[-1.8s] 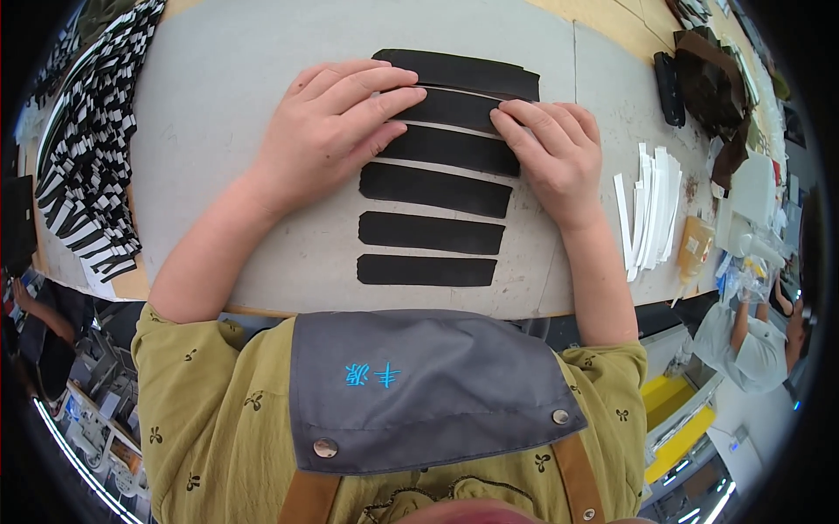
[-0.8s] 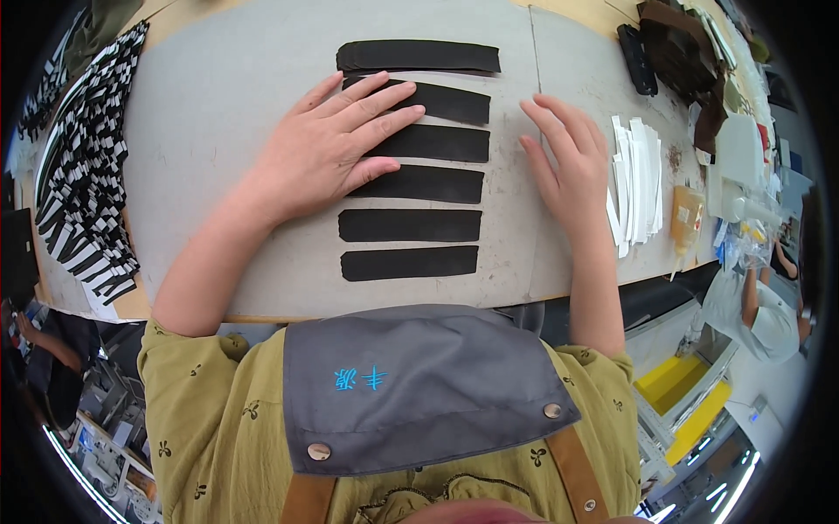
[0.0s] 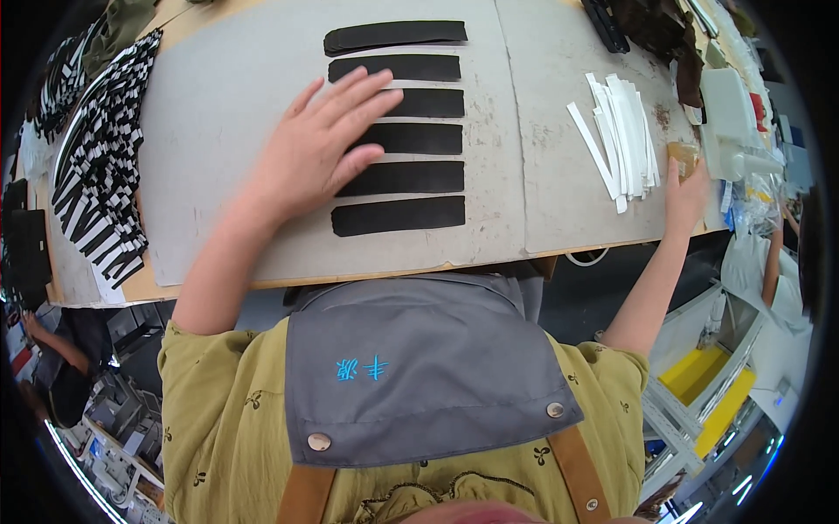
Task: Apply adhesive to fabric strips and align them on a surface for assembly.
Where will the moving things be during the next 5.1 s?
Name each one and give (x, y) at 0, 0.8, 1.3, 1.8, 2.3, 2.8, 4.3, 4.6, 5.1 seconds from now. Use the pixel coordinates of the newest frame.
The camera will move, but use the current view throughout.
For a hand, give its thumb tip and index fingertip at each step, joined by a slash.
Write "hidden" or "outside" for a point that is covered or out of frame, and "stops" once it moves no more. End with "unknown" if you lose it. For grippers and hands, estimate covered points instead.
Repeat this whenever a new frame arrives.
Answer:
amber glue squeeze bottle: (682, 162) (630, 273) (558, 291) (538, 304) (556, 301) (547, 296) (443, 310) (503, 313) (547, 304)
left hand: (380, 152)/(393, 91) (351, 247)/(368, 224) (335, 254)/(344, 229) (335, 254)/(343, 231) (335, 254)/(342, 232) (332, 253)/(342, 232) (337, 254)/(343, 235) (334, 254)/(342, 234) (327, 254)/(339, 239)
right hand: (678, 156)/(700, 152) (631, 307)/(642, 205) (554, 316)/(564, 220) (499, 323)/(560, 233) (532, 340)/(579, 231) (520, 317)/(566, 229) (428, 325)/(457, 242) (462, 327)/(525, 243) (509, 326)/(570, 239)

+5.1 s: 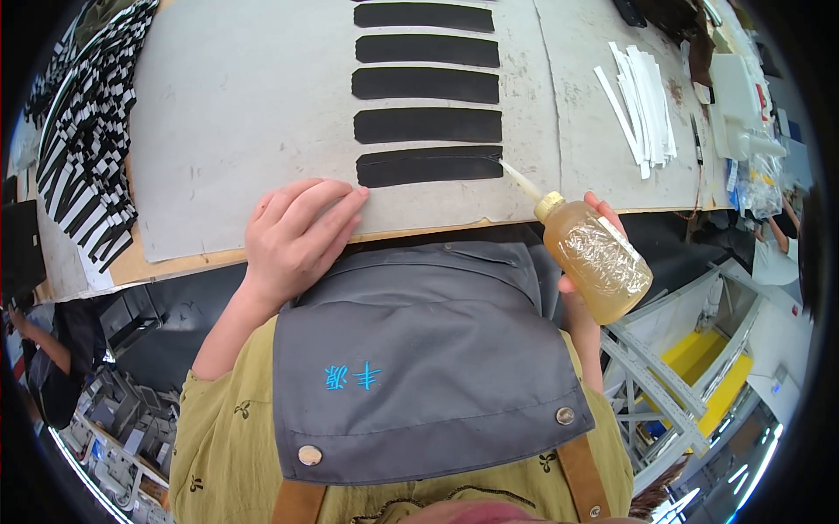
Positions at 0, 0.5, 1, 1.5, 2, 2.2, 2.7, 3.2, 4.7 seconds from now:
amber glue squeeze bottle: (595, 259) (554, 245) (495, 244) (638, 215) (608, 219) (599, 219) (541, 208) (509, 212) (540, 173)
left hand: (345, 212)/(362, 192) (347, 212)/(364, 192) (351, 215)/(366, 193) (338, 184)/(350, 149) (335, 168)/(352, 140) (333, 167)/(352, 144) (335, 168)/(355, 143) (339, 169)/(358, 146) (336, 175)/(352, 147)
right hand: (551, 287)/(602, 200) (502, 288)/(548, 179) (444, 311)/(469, 174) (648, 259)/(617, 166) (587, 236)/(606, 166) (564, 239)/(602, 165) (482, 248)/(533, 139) (442, 255)/(489, 139) (509, 229)/(523, 109)

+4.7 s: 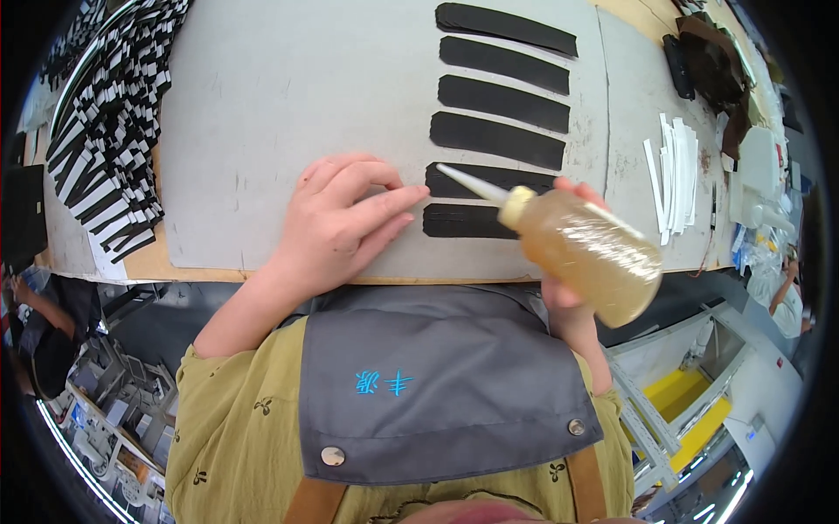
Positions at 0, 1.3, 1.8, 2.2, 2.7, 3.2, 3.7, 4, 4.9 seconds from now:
amber glue squeeze bottle: (587, 254) (611, 249) (551, 238) (575, 252) (634, 265) (612, 253) (554, 226) (650, 206) (633, 219)
left hand: (394, 215)/(418, 193) (381, 158)/(411, 144) (383, 165)/(420, 148) (384, 162)/(415, 148) (381, 159)/(413, 146) (384, 163)/(413, 152) (383, 168)/(416, 153) (390, 148)/(420, 128) (392, 126)/(426, 109)
right hand: (558, 307)/(579, 181) (574, 272)/(612, 191) (480, 276)/(545, 163) (504, 278)/(571, 179) (595, 282)/(642, 209) (575, 277)/(614, 193) (483, 283)/(540, 155) (658, 241)/(625, 156) (611, 228)/(637, 174)

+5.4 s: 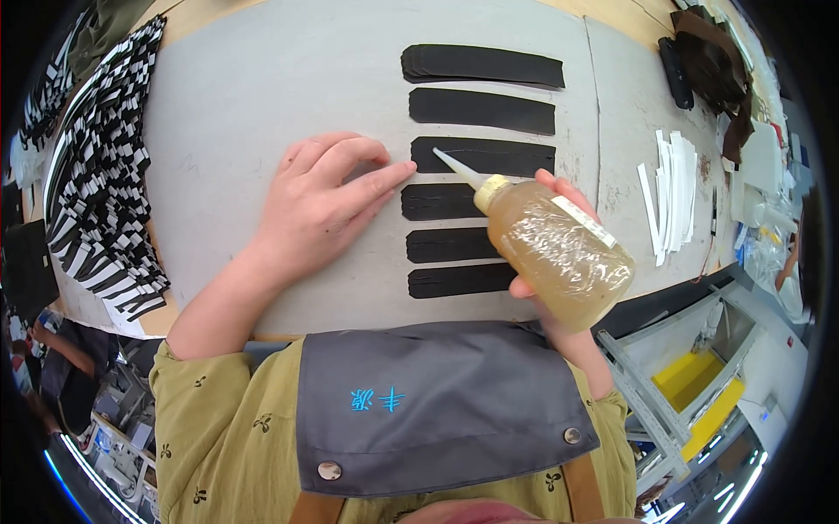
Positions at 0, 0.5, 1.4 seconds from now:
amber glue squeeze bottle: (558, 252) (575, 270) (603, 261)
right hand: (489, 292)/(556, 175) (497, 296)/(576, 197) (564, 291)/(606, 192)

